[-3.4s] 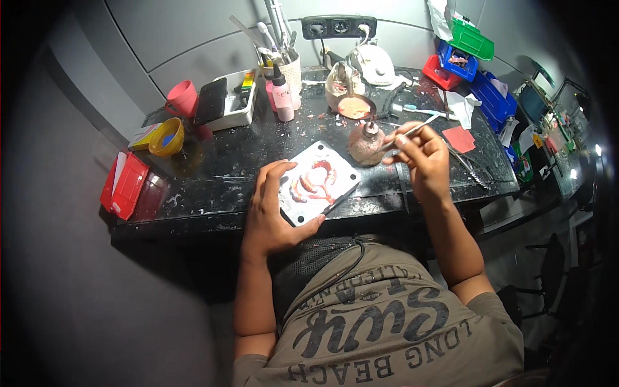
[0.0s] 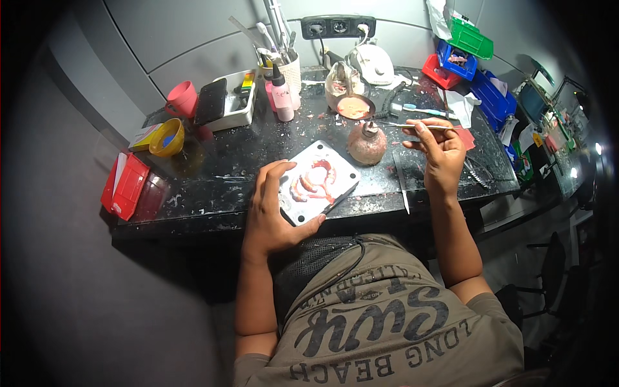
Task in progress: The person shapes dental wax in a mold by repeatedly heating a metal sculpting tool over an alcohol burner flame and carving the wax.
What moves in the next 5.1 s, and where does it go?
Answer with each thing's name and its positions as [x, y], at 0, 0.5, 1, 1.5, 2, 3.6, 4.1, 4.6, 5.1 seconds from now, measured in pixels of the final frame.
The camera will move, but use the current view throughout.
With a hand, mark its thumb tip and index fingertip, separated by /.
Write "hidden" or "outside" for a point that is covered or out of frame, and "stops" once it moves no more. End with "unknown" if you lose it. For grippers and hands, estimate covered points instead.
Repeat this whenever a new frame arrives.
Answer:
thin metal sculpting tool: hidden [416, 120] [417, 123] [417, 124] [417, 124] [418, 124] [418, 124] [417, 124] [387, 177]
left hand: [317, 214]/[291, 161] [317, 214]/[291, 161] [317, 214]/[290, 161] [316, 215]/[300, 179] [317, 217]/[309, 192] [320, 223]/[311, 197] [319, 216]/[308, 200] [321, 211]/[289, 161] [324, 216]/[294, 178]

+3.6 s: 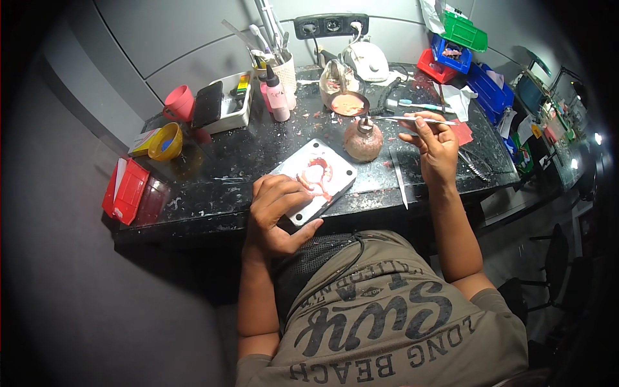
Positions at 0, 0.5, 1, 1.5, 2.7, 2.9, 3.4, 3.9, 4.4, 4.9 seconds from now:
thin metal sculpting tool: [414, 119] [414, 119] [413, 118] [383, 172] [367, 203] [366, 210] [360, 214] [361, 215] [367, 215] [370, 214]
left hand: [319, 221]/[308, 196] [318, 214]/[306, 199] [319, 209]/[286, 160] [323, 214]/[291, 177] [324, 215]/[291, 185] stops
right hand: [419, 117]/[415, 110] [418, 116]/[414, 110] [418, 116]/[414, 111] [388, 171]/[386, 160] [362, 204]/[358, 197] [360, 209]/[357, 204] [359, 217]/[353, 211] [361, 219]/[354, 211] [366, 215]/[358, 211] [372, 212]/[362, 209]

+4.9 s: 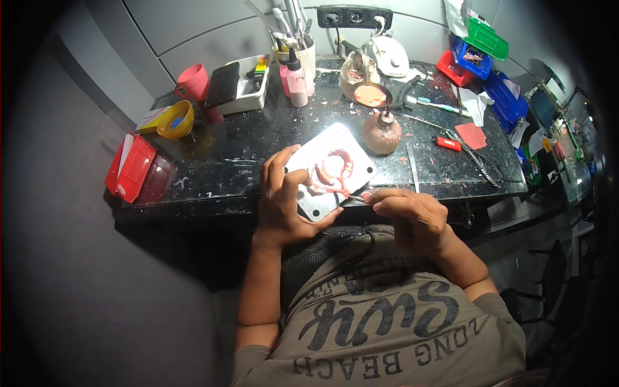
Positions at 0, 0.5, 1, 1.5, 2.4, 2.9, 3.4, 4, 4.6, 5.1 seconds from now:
thin metal sculpting tool: [385, 208] [382, 204] [382, 203] [385, 206] [387, 207] [390, 205] [390, 205] [392, 196] [388, 197] [387, 196]
left hand: [335, 204]/[310, 171] [335, 206]/[323, 176] [335, 208]/[325, 179] unknown
right hand: [387, 206]/[378, 202] [389, 203]/[377, 200] [388, 203]/[374, 198] [389, 203]/[377, 199] [390, 202]/[378, 199] [392, 201]/[381, 200] [392, 201]/[381, 199] [389, 193]/[385, 189] [384, 192]/[381, 188] [384, 192]/[378, 192]

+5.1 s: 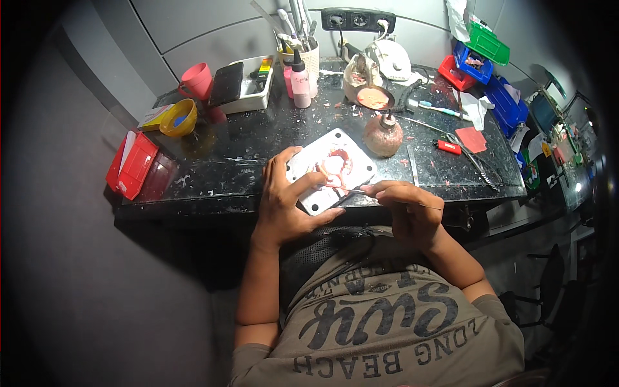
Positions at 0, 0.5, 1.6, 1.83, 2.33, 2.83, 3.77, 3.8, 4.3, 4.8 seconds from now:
metal dental mold with pink wax dentures: [330, 171] [330, 171] [329, 171] [329, 170] [331, 171] [319, 162] [301, 173] [304, 173] [308, 181] [311, 182]
thin metal sculpting tool: [388, 197] [389, 193] [403, 184] [430, 156] [442, 127] [438, 121] [435, 126] [436, 126] [374, 157] [362, 149]
left hand: [334, 208]/[322, 178] [335, 209]/[322, 177] [343, 218]/[319, 174] [342, 211]/[317, 172] [340, 206]/[304, 159] [326, 187]/[281, 137] [261, 124]/[316, 118] [264, 124]/[320, 120] [277, 127]/[331, 134] [278, 127]/[333, 133]
right hand: [385, 194]/[380, 193] [382, 189]/[378, 185] [398, 179]/[395, 182] [425, 153]/[423, 151] [436, 125]/[437, 116] [434, 120]/[433, 112] [424, 124]/[423, 116] [424, 123]/[424, 115] [375, 160]/[376, 153] [354, 153]/[355, 145]

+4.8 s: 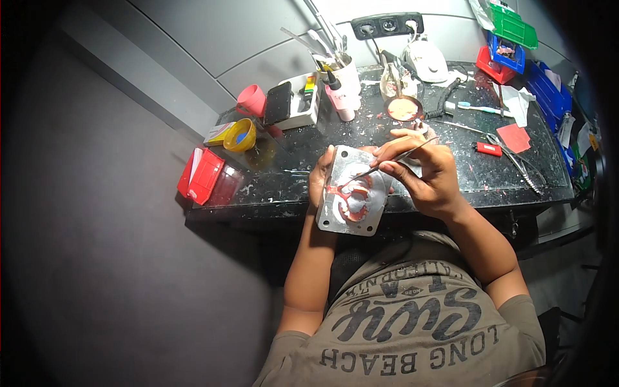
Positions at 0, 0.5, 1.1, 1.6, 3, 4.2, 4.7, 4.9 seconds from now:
metal dental mold with pink wax dentures: [353, 191] [355, 191] [353, 193] [355, 192] [329, 170] [372, 190] [373, 199] [373, 200]
thin metal sculpting tool: [389, 161] [388, 157] [387, 156] [391, 151] [460, 120] [474, 124] [416, 184] [415, 184]
left hand: [321, 143]/[370, 145] [327, 144]/[378, 150] [321, 145]/[375, 151] [328, 143]/[380, 150] [287, 148]/[358, 138] [325, 168]/[384, 144] [335, 184]/[371, 148] [336, 187]/[370, 149]
right hand: [382, 165]/[383, 157] [386, 155]/[386, 150] [385, 156]/[384, 153] [389, 149]/[386, 148] [463, 115]/[459, 111] [472, 120]/[467, 117] [409, 187]/[414, 177] [406, 187]/[412, 178]

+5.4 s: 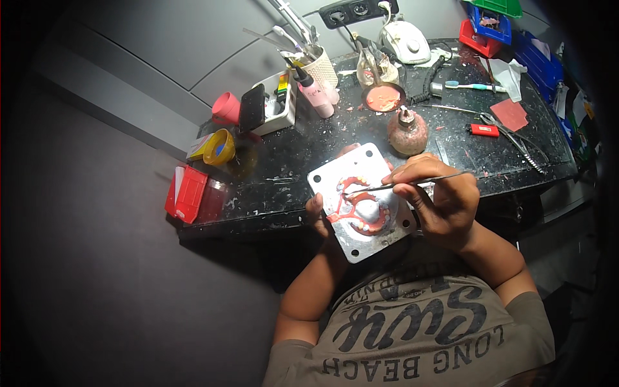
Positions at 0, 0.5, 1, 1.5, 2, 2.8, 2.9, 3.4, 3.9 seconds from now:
metal dental mold with pink wax dentures: [361, 202] [361, 202] [361, 202] [360, 202] [360, 201] [353, 195] [353, 194] [348, 190] [346, 190]
thin metal sculpting tool: [405, 183] [408, 180] [407, 179] [405, 180] [406, 181] [458, 110] [459, 110] [459, 110] [454, 110]
left hand: [316, 195]/[355, 145] [315, 193]/[352, 146] [314, 192]/[354, 144] [314, 192]/[352, 145] [313, 191]/[352, 144] [299, 178]/[356, 141] [298, 176]/[355, 140] [297, 167]/[354, 140] [299, 167]/[353, 141]
right hand: [394, 187]/[399, 177] [397, 184]/[401, 172] [395, 184]/[399, 173] [395, 183]/[399, 172] [398, 182]/[403, 172] [459, 106]/[454, 101] [458, 106]/[453, 101] [457, 104]/[453, 99] [452, 106]/[448, 101]

